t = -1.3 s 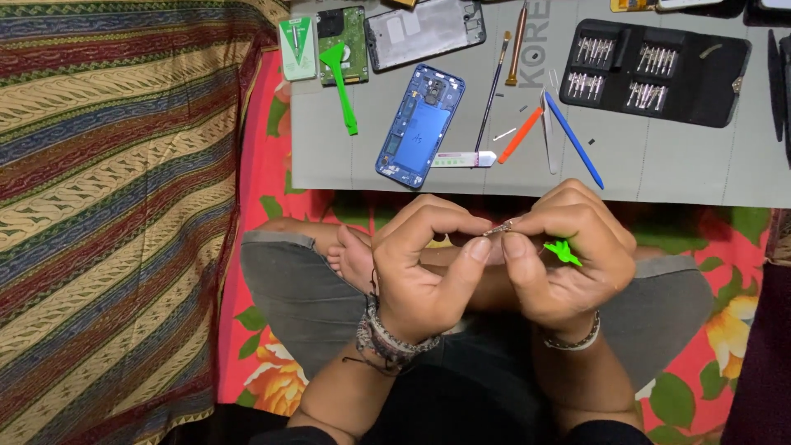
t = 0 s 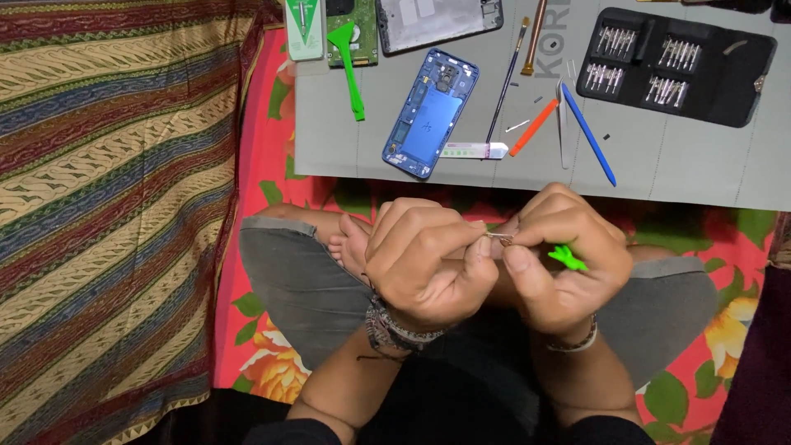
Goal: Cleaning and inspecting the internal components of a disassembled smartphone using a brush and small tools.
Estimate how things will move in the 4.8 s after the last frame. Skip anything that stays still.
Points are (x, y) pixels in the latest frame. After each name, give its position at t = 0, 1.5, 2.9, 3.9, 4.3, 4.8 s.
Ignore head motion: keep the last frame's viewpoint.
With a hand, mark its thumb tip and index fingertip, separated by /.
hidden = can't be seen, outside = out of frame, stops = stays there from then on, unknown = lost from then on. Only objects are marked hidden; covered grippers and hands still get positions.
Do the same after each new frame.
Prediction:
small thin metal phone component: (498, 236) (472, 210) stops
green plastic pry tool: (567, 258) (556, 253) (544, 255) (535, 221) (529, 214) (530, 217)
left hand: (485, 232)/(478, 234) (459, 224)/(460, 220) (459, 223)/(463, 209) (458, 215)/(464, 204) (457, 201)/(471, 210) (454, 202)/(465, 211)
right hand: (509, 251)/(516, 244) (500, 229)/(509, 219) (487, 229)/(494, 223) (496, 232)/(491, 226) (495, 228)/(485, 225) (486, 226)/(479, 220)

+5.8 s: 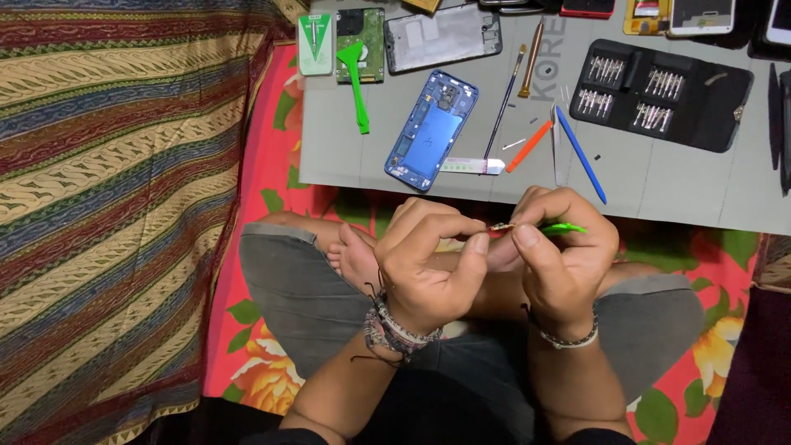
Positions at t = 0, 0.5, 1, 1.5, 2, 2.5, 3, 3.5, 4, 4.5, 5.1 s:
small thin metal phone component: (499, 227) (501, 237) (500, 244) (497, 246) (492, 245) (486, 243) (487, 246) (488, 247) (484, 243) (499, 215) (500, 207)
green plastic pry tool: (562, 229) (565, 237) (555, 263) (549, 257) (542, 257) (534, 262) (524, 255) (522, 261) (523, 251) (544, 218) (545, 215)
left hand: (486, 230)/(485, 227) (487, 241)/(487, 247) (489, 249)/(485, 256) (485, 255)/(483, 259) (478, 253)/(476, 259) (473, 255)/(472, 257) (471, 259)/(466, 258) (469, 256)/(467, 256) (468, 251)/(465, 256) (486, 223)/(493, 229) (487, 207)/(494, 219)
right hand: (519, 225)/(518, 229) (513, 229)/(517, 239) (504, 245)/(515, 251) (506, 241)/(513, 252) (503, 240)/(509, 253) (501, 250)/(509, 255) (497, 254)/(508, 250) (498, 255)/(510, 252) (501, 250)/(502, 239) (517, 214)/(515, 212) (511, 210)/(512, 211)

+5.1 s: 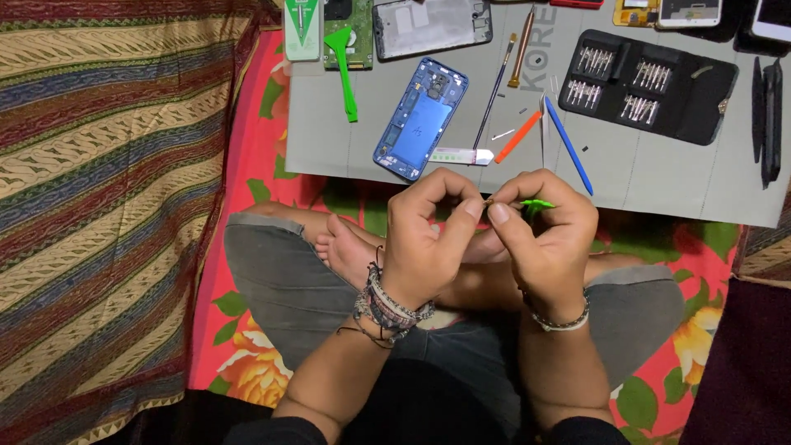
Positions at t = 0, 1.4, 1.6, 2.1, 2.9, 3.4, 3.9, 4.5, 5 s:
small thin metal phone component: (486, 200) (465, 194) (444, 191) hidden hidden hidden hidden (410, 177) (400, 194)
green plastic pry tool: (534, 206) (502, 197) (477, 193) (503, 104) (532, 70) stops
thin dark blue paintbrush: (494, 94) (494, 94) (494, 94) (494, 94) (505, 79) (491, 82) (544, 89) (489, 285) (437, 295)
left hand: (474, 201)/(480, 213) (457, 196)/(460, 207) (436, 195)/(442, 201) (381, 175)/(387, 180) (380, 172)/(386, 178) (393, 176)/(399, 184) (397, 170)/(403, 179) (401, 182)/(409, 192) (392, 195)/(402, 204)
right hand: (497, 204)/(497, 205) (474, 195)/(471, 200) (455, 194)/(451, 197) (522, 112)/(525, 102) (507, 123)/(513, 111) (501, 108)/(509, 77) (544, 117)/(533, 75) (521, 292)/(507, 257) (469, 311)/(470, 275)

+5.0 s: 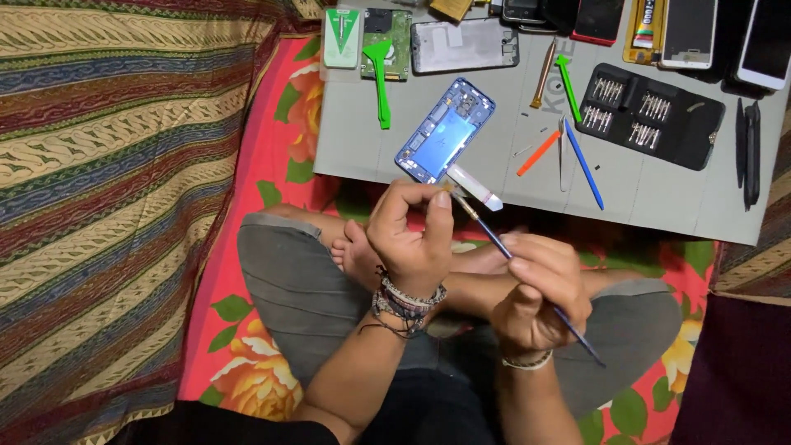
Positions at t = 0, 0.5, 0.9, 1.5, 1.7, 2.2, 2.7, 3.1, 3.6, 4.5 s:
small thin metal phone component: (449, 188) (445, 186) (446, 189) (451, 194) (476, 218) (499, 237) (488, 235) (488, 233) (488, 232) (507, 249)
thin dark blue paintbrush: (524, 272) (549, 270) (525, 279) (549, 260) (544, 252) (533, 234) (611, 245) (643, 301) (661, 305) hidden
left hand: (443, 189)/(448, 198) (437, 197)/(436, 198) (436, 198)/(435, 199) (439, 204)/(441, 205) (462, 214)/(466, 226) (498, 235)/(499, 224) (478, 232)/(476, 229) (477, 233)/(475, 226) (473, 235)/(473, 228) (500, 248)/(503, 248)
right hand: (526, 296)/(514, 266) (549, 294)/(543, 270) (534, 303)/(525, 280) (558, 257)/(545, 250) (495, 219)/(485, 219) (508, 232)/(498, 245) (627, 246)/(559, 240) (686, 332)/(620, 290) (686, 305)/(612, 288) (517, 260)/(516, 247)

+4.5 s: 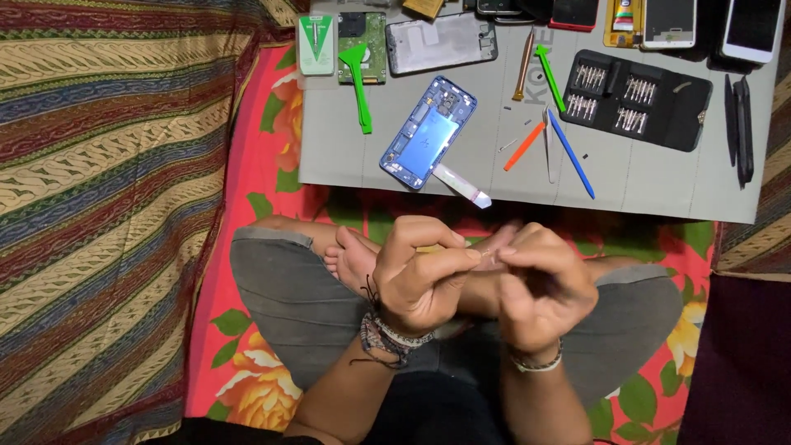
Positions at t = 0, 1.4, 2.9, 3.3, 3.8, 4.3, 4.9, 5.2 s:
small thin metal phone component: (487, 256) (450, 227) (466, 245) (470, 248) (465, 245) (470, 252) (456, 248) (460, 250)
thin dark blue paintbrush: hidden (578, 312) (508, 245) (514, 249) (511, 251) (508, 255) stops
left hand: (479, 255)/(483, 254) (437, 233)/(437, 238) (458, 248)/(460, 251) (463, 248)/(463, 256) (458, 248)/(456, 260) (464, 254)/(463, 258) (447, 249)/(450, 258) (452, 253)/(454, 264)
right hand: (500, 264)/(499, 251) (608, 356)/(561, 296) (473, 247)/(470, 243) (477, 248)/(477, 247) (473, 246)/(472, 243) (476, 248)/(475, 252) (460, 247)/(461, 248) (462, 247)/(464, 252)

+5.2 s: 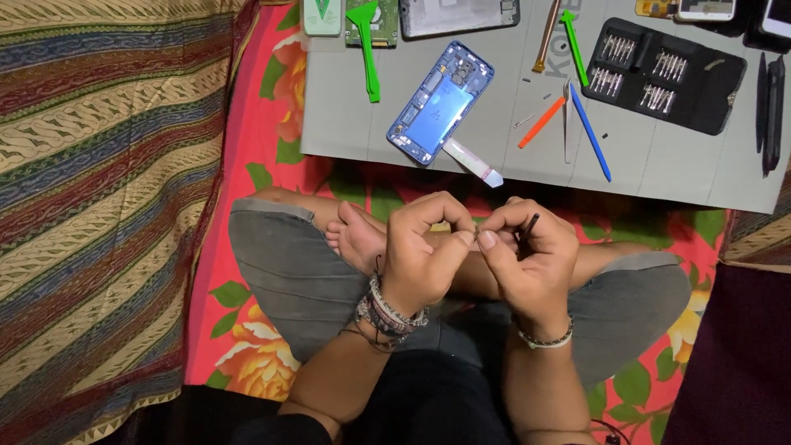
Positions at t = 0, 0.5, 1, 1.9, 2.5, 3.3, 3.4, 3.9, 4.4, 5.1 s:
small thin metal phone component: (476, 232) (478, 239) (480, 235) (483, 240) (488, 244) (473, 225) (473, 223) (466, 222) (451, 228) (465, 228)
thin dark blue paintbrush: (523, 240) (525, 239) (527, 241) (525, 241) (529, 243) (609, 314) (594, 331) (598, 303) (584, 266) (599, 262)
left hand: (467, 234)/(469, 246) (472, 234)/(471, 247) (471, 236)/(472, 251) (476, 243)/(473, 256) (486, 244)/(480, 256) (458, 229)/(462, 235) (459, 231)/(463, 232) (448, 230)/(453, 230) (438, 233)/(444, 234) (449, 233)/(457, 234)
right hand: (478, 229)/(480, 234) (480, 233)/(485, 243) (480, 239)/(485, 241) (484, 240)/(489, 247) (484, 241)/(493, 251) (649, 363)/(596, 287) (627, 383)/(587, 308) (614, 323)/(573, 287) (622, 273)/(579, 259) (628, 259)/(581, 254)

